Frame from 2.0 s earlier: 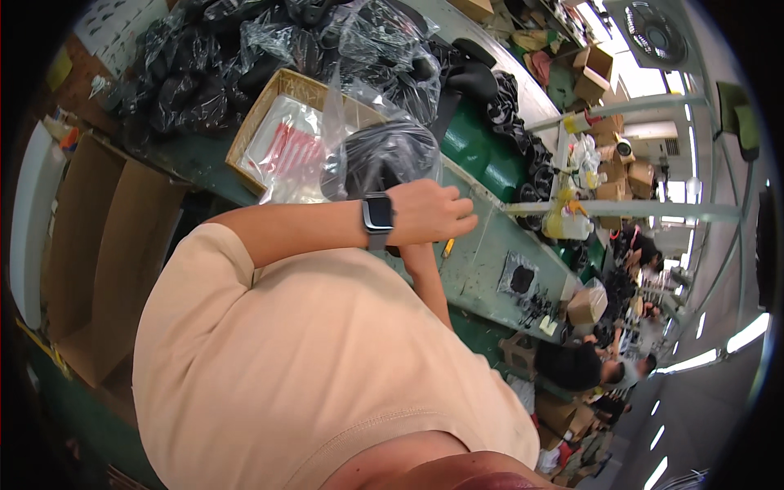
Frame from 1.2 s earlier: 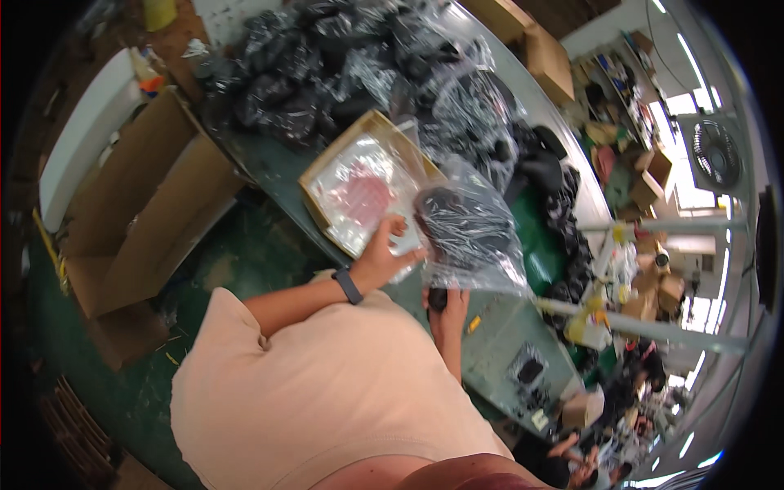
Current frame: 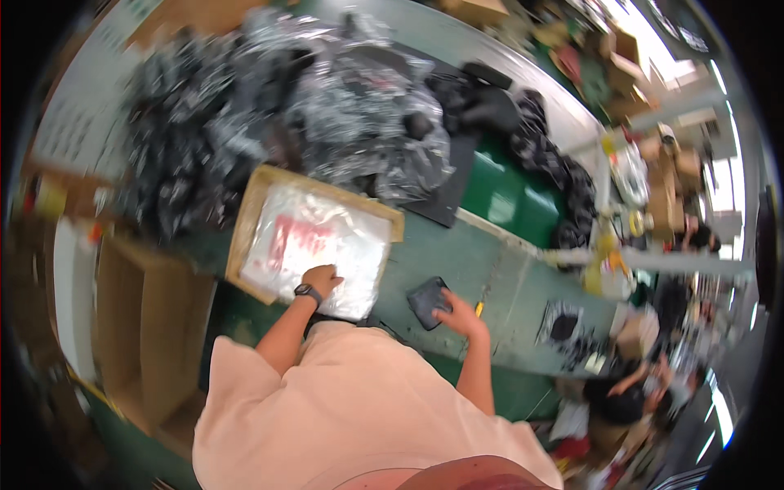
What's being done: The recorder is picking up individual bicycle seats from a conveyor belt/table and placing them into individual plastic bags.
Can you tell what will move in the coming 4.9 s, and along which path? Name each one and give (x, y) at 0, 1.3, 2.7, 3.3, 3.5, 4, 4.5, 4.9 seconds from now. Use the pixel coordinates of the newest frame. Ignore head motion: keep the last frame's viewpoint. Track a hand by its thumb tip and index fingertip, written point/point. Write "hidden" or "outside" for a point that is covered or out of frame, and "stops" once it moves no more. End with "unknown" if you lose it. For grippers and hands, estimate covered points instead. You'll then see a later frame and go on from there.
black bicycle seat: (492, 113) (508, 118) (442, 293) (428, 305) (428, 305) (381, 331) (380, 360) (377, 337)
clear plastic bag: hidden hidden hidden (330, 261) (322, 266) (349, 367) (305, 379) (377, 366)
left hand: (342, 280)/(333, 277) (351, 264)/(344, 268) (349, 277)/(342, 266) (348, 296)/(344, 279) (342, 299)/(336, 295) (373, 337)/(378, 334) (318, 307)/(324, 310) (433, 404)/(442, 399)
right hand: (434, 313)/(445, 287) (528, 143)/(535, 130) (472, 323)/(448, 316) (420, 327)/(458, 312) (426, 325)/(458, 310) (400, 351)/(377, 335) (386, 398)/(400, 355) (391, 361)/(412, 335)

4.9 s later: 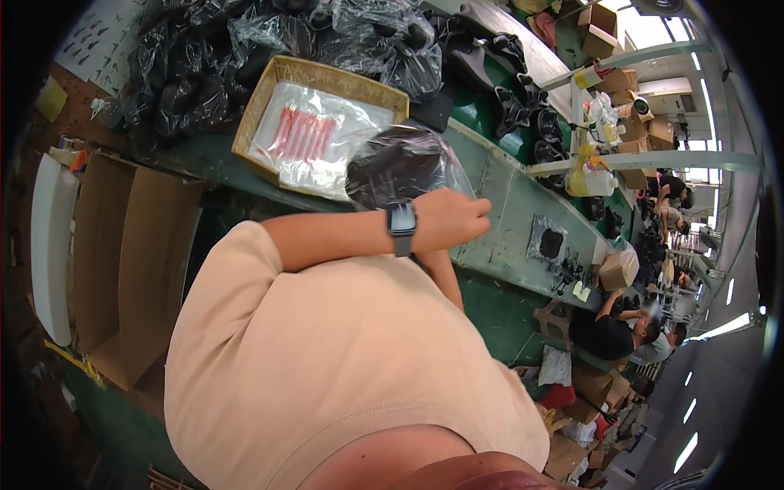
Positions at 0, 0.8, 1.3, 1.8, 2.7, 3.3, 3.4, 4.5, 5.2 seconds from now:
black bicycle seat: (398, 171) (460, 149) (437, 133) stops
clear plastic bag: (414, 165) (470, 130) (437, 131) stops
black bicycle seat: (512, 113) (512, 113) (512, 113) (489, 123) (412, 139) (417, 174) (420, 175) (448, 86) (412, 77)
clear plastic bag: hidden hidden hidden (303, 154) (342, 166) (399, 144) (402, 144) (455, 72) (412, 75)
left hand: (466, 231)/(476, 220) (429, 174)/(438, 154) (367, 170)/(355, 163) (335, 155)/(333, 164) (306, 129)/(312, 123) (442, 123)/(439, 118) (450, 124)/(446, 120) (439, 105)/(447, 97) (399, 147)/(401, 151)
right hand: (407, 215)/(426, 185) (437, 176)/(471, 164) (482, 127)/(503, 140) (496, 123)/(490, 127) (439, 173)/(409, 156) (415, 219)/(450, 179) (415, 219)/(450, 179) (443, 129)/(469, 111) (479, 72)/(470, 85)

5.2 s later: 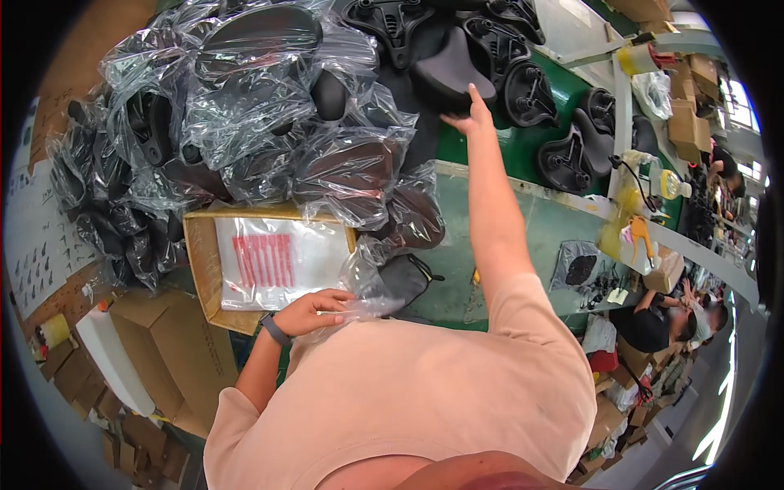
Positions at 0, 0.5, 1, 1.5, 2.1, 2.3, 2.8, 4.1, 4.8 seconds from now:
black bicycle seat: (451, 71) (483, 239) (432, 303) (427, 313) (385, 322) (352, 317) (348, 344) (301, 201) (258, 147)
clear plastic bag: (365, 288) (296, 237) (290, 260) (286, 259) (351, 317) (344, 332) (299, 339) (336, 180) (255, 138)
black bicycle seat: (564, 163) (564, 163) (564, 163) (564, 163) (564, 163) (564, 163) (564, 163) (564, 163) (514, 179)
left hand: (342, 318)/(352, 305) (270, 309)/(269, 294) (310, 313)/(312, 305) (305, 308)/(306, 304) (349, 329)/(353, 324) (335, 351)/(343, 349) (264, 365)/(275, 358) (349, 323)/(332, 316) (288, 186)/(245, 168)
right hand: (468, 83)/(461, 96) (507, 254)/(513, 248) (427, 289)/(465, 276) (440, 329)/(469, 312) (395, 361)/(376, 349) (380, 355)/(359, 345) (359, 394)/(375, 364) (332, 288)/(341, 234) (539, 151)/(529, 164)

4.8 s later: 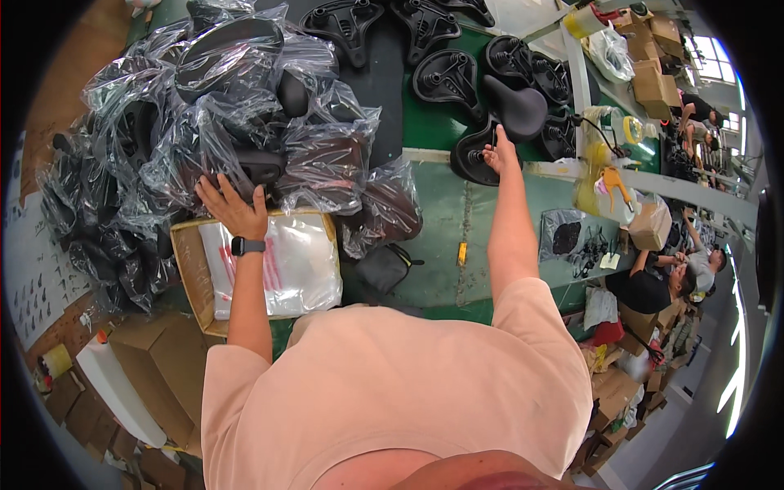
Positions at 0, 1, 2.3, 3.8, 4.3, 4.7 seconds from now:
black bicycle seat: (230, 157) (215, 162) stops
clear plastic bag: (227, 149) (212, 156) stops
black bicycle seat: (479, 154) (400, 306) (310, 397) (147, 217) (138, 117) (138, 117)
clear plastic bag: hidden (271, 270) (266, 409) (146, 211) (135, 142) (135, 142)
black bicycle seat: (447, 81) (447, 81) (447, 81) (447, 81) (447, 81) (458, 111)
left hand: (261, 185)/(220, 172) (303, 260)/(303, 257) (246, 365)/(254, 363) (219, 219)/(209, 191) (187, 235)/(191, 226) (318, 266)/(313, 264)
right hand: (499, 124)/(491, 138) (404, 326)/(433, 300) (355, 403)/(340, 362) (277, 278)/(250, 259) (455, 110)/(479, 88) (442, 136)/(458, 135)

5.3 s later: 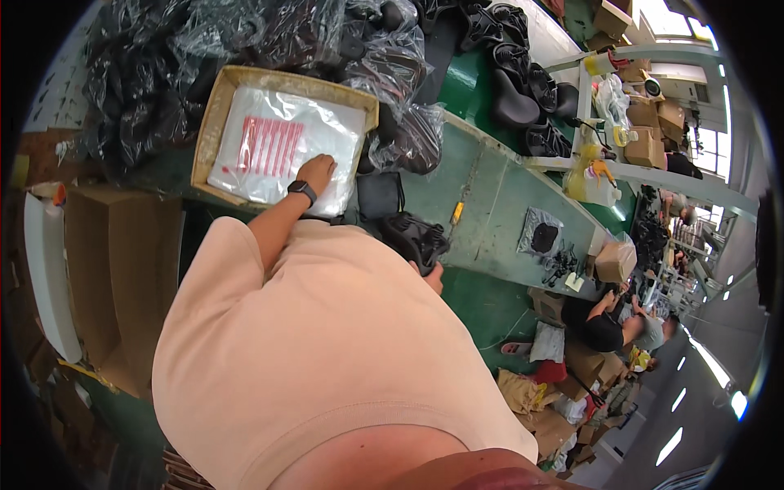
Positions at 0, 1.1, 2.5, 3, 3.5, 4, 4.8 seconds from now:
black bicycle seat: (414, 240) (334, 170) (346, 149) (271, 5) outside outside outside
clear plastic bag: (288, 147) (283, 206) (365, 134) (270, 6) outside outside outside
black bicycle seat: (548, 140) (548, 140) (548, 140) (548, 140) (548, 140) (509, 112) (443, 223)
left hand: (336, 167)/(331, 167) (214, 219)/(221, 212) (359, 256)/(374, 253) (209, 46)/(216, 25) (296, 97)/(282, 87) (342, 165)/(332, 161) (337, 157)/(334, 158)
right hand: (411, 264)/(438, 262) (357, 219)/(326, 209) (352, 216)/(362, 188) (349, 228)/(354, 175) (410, 229)/(423, 212) (507, 111)/(528, 115) (459, 232)/(457, 229)

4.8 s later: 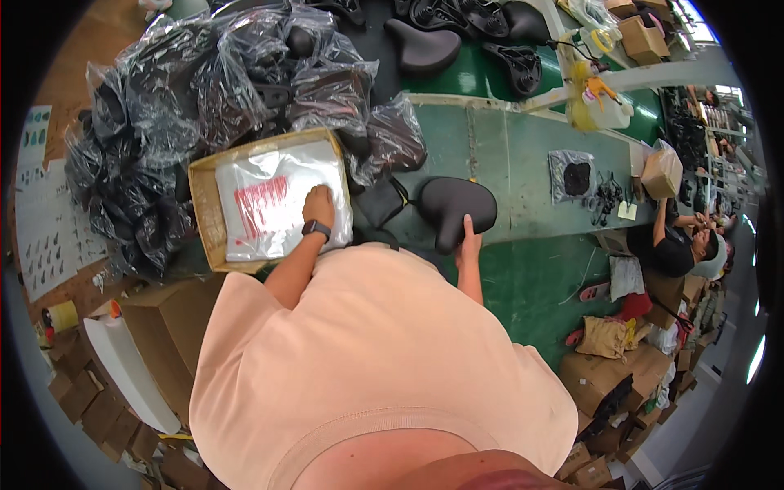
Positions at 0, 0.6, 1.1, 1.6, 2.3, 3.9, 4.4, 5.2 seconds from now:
black bicycle seat: (456, 208) (449, 223) (336, 217) (284, 238) (303, 261) (413, 207) stops
clear plastic bag: (284, 200) (286, 199) (279, 194) (263, 225) (291, 254) (411, 203) stops
black bicycle seat: (424, 47) (424, 47) (424, 47) (424, 47) (424, 47) (424, 47) (425, 59) (468, 176)
left hand: (327, 189)/(326, 191) (297, 197)/(300, 194) (288, 194)/(291, 196) (246, 213)/(246, 210) (267, 282)/(264, 275) (324, 206)/(319, 206) (316, 208)/(315, 208) (294, 213)/(296, 216)
right hand: (472, 213)/(474, 208) (444, 248)/(463, 235) (348, 252)/(366, 209) (324, 257)/(306, 217) (335, 290)/(319, 236) (404, 118)/(413, 114) (438, 67)/(462, 74) (464, 152)/(483, 134)

